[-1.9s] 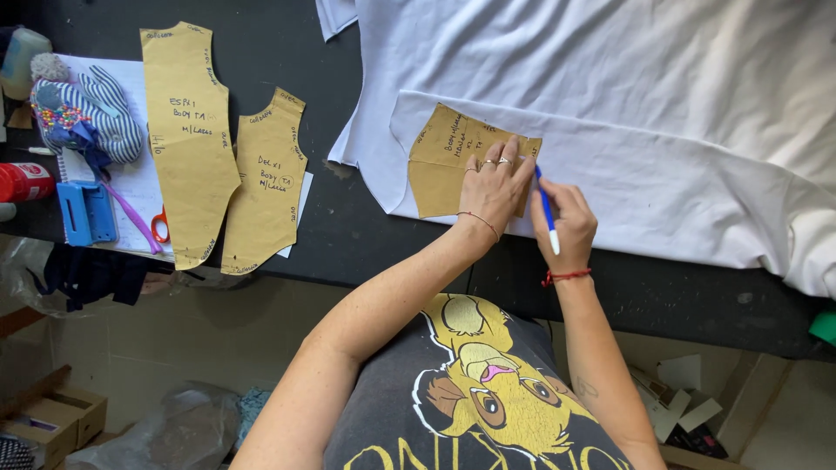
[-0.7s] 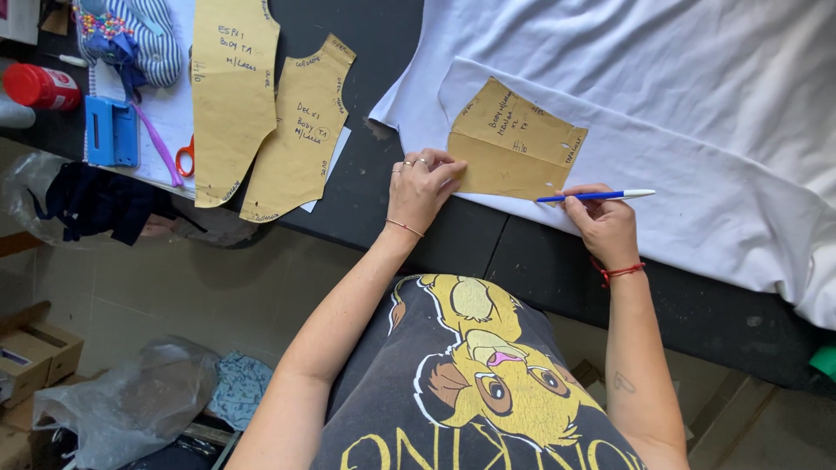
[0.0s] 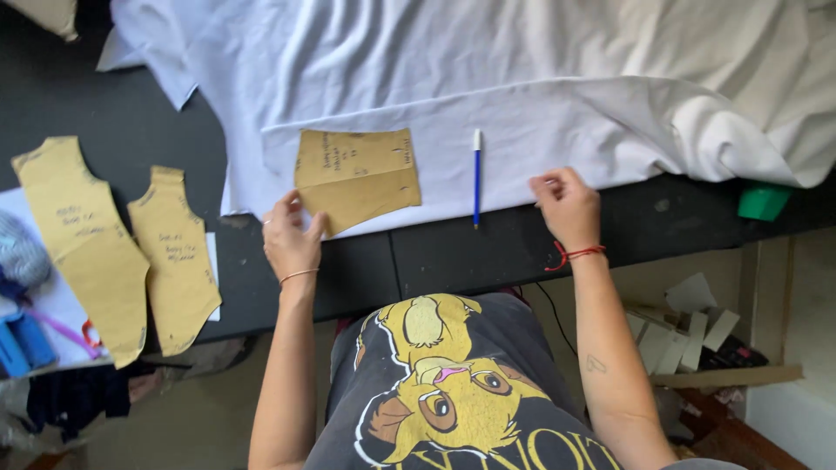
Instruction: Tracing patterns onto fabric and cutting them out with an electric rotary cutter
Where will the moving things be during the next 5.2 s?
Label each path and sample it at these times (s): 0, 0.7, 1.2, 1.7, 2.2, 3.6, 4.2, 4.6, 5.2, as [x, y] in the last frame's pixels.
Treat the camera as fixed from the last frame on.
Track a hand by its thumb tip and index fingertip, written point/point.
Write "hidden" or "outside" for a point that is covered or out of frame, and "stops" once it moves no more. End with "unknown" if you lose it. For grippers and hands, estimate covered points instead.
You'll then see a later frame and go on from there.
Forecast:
brown paper sleeve pattern: [355, 176] [380, 178] [380, 178] [362, 183] [255, 154] [168, 221] stops
green electric rotary cutter: [763, 201] [747, 202] [722, 235] [651, 320] [480, 310] [446, 251] [445, 196] [467, 186] [491, 128]
left hand: [321, 218]/[296, 194] [444, 200]/[460, 174] [580, 228]/[594, 221] [345, 197]/[318, 145] [192, 162]/[179, 157] [393, 258]/[383, 225] [393, 259]/[383, 227] [354, 242]/[346, 220] [306, 243]/[308, 240]
right hand: [534, 180]/[543, 182] [749, 195]/[797, 186] [715, 251]/[777, 237] [640, 354]/[648, 301] [440, 331]/[457, 298] [374, 263]/[402, 256] [381, 213]/[402, 204] [398, 223]/[416, 203] [467, 161]/[459, 133]

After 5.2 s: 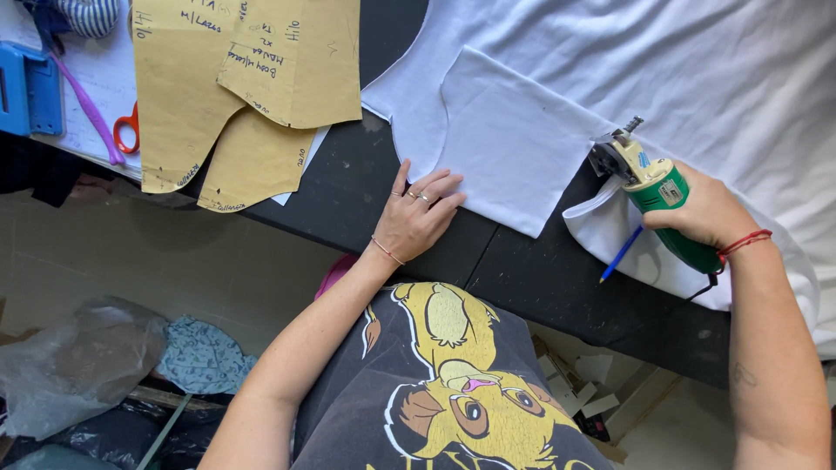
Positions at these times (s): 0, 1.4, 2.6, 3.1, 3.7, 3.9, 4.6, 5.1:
green electric rotary cutter: [656, 191] [593, 120] [509, 123] [617, 277] [604, 248] [592, 240] [530, 215] [500, 256]
left hand: [457, 201]/[461, 199] [417, 189]/[425, 183] [403, 196]/[414, 187] [395, 205]/[411, 192] [395, 205]/[412, 195] [394, 205]/[411, 195] [397, 203]/[412, 190] [390, 196]/[401, 184]
right hand: [649, 222]/[649, 186] [582, 158]/[584, 125] [496, 175]/[507, 112] [615, 310]/[608, 261] [604, 278]/[594, 238] [595, 273]/[585, 233] [528, 251]/[533, 205] [478, 281]/[504, 243]

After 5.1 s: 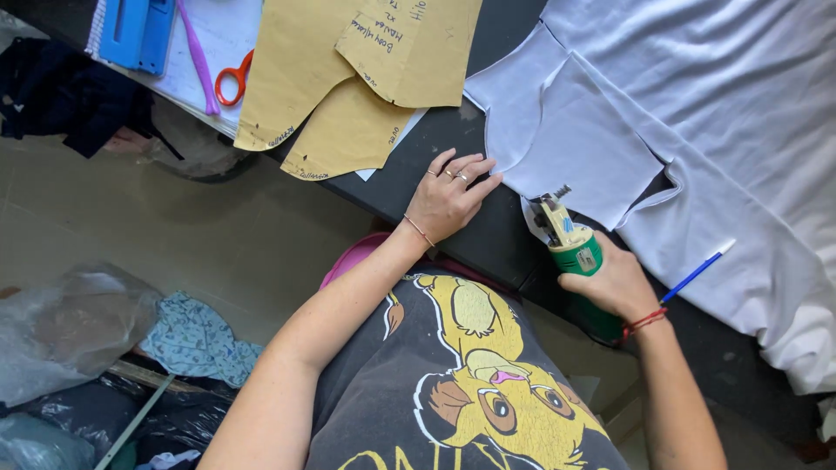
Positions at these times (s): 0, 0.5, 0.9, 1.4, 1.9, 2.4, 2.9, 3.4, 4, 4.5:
green electric rotary cutter: [576, 258] [543, 256] [540, 227] [541, 191] [544, 145] [557, 136] [577, 121] [637, 247] [624, 321] [625, 311]
white fabric scrap: [512, 94] [512, 94] [512, 94] [512, 94] [513, 92] [515, 91] [520, 96] [478, 165] [495, 201] [471, 224]
left hand: [484, 186]/[498, 176] [513, 169]/[505, 172] [518, 164]/[506, 166] [513, 157]/[499, 156] [504, 145]/[494, 142] [498, 146]/[487, 141] [500, 152]/[487, 148] [463, 214]/[452, 215] [476, 228]/[471, 230] [436, 220]/[445, 220]
right hand: [554, 279]/[577, 246] [516, 262]/[541, 251] [513, 229]/[538, 226] [505, 177]/[528, 190] [521, 99]/[522, 143] [563, 99]/[553, 140] [584, 69]/[563, 119] [615, 247]/[619, 241] [595, 330]/[646, 329] [592, 320]/[651, 311]

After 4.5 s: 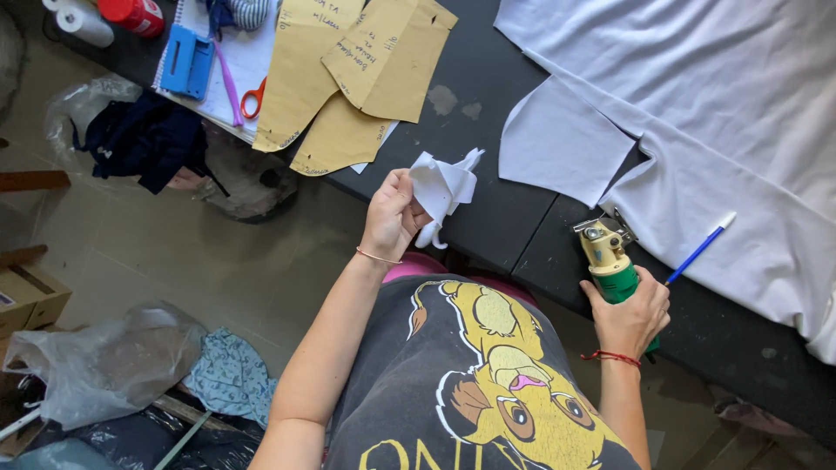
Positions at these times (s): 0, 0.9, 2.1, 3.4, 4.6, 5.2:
blue pen with white cap: [700, 248] [700, 248] [700, 248] [700, 248] [700, 248] [744, 298]
green electric rotary cutter: [614, 274] [593, 252] stops
large white fabric sheet: [712, 131] [712, 131] [712, 131] [712, 131] [712, 131] [695, 139]
white fabric sleeve piece: [563, 141] [563, 141] [563, 141] [446, 21] outside outside
white fabric scrap: [443, 187] [200, 207] [136, 132] stops
left hand: [404, 176]/[414, 178] [141, 224]/[149, 225] [505, 147]/[500, 107] outside [600, 116]/[606, 93] [595, 85]/[608, 63]
right hand: [583, 287]/[638, 268] [379, 185]/[377, 163] [559, 262]/[558, 255] [630, 234]/[632, 225] [655, 227]/[664, 229] [709, 283]/[724, 292]

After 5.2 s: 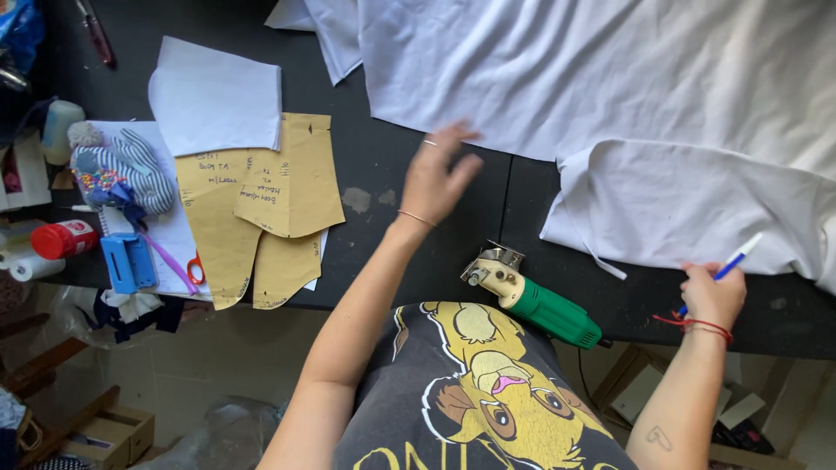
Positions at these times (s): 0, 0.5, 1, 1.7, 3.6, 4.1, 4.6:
blue pen with white cap: [726, 269] [722, 280] [833, 358] [698, 306] hidden hidden outside
large white fabric sheet: [627, 111] [629, 90] [597, 124] [611, 122] [642, 129] outside [662, 148]
left hand: [476, 160]/[478, 137] [424, 97]/[412, 110] [473, 240]/[469, 219] [362, 189]/[364, 174] [263, 70]/[305, 47] unknown
right hand: [686, 264]/[703, 270] [727, 248]/[733, 263] outside [717, 287]/[682, 273] unknown

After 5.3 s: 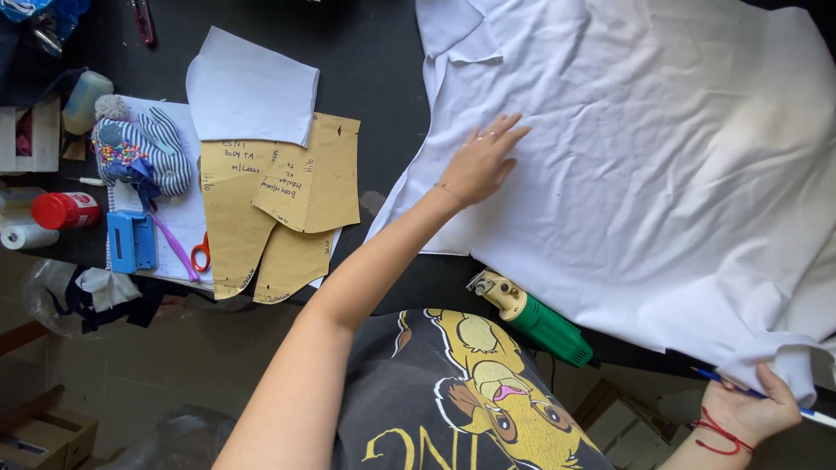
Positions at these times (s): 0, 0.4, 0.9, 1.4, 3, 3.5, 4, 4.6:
blue pen with white cap: [760, 394] [739, 386] [754, 392] [769, 437] hidden hidden [826, 90] [739, 183]
large white fabric sheet: [627, 176] [615, 154] [613, 175] [630, 203] [627, 66] [631, 16] [624, 64] [635, 38]
left hand: [504, 161]/[522, 129] [430, 49]/[395, 4] [411, 228]/[392, 215] [392, 230]/[379, 225] outside/[426, 5] outside outside [449, 82]/[435, 85]
right hand: [761, 371]/[788, 345] [783, 371]/[784, 359] [772, 377]/[787, 357] [771, 413]/[783, 402] unknown

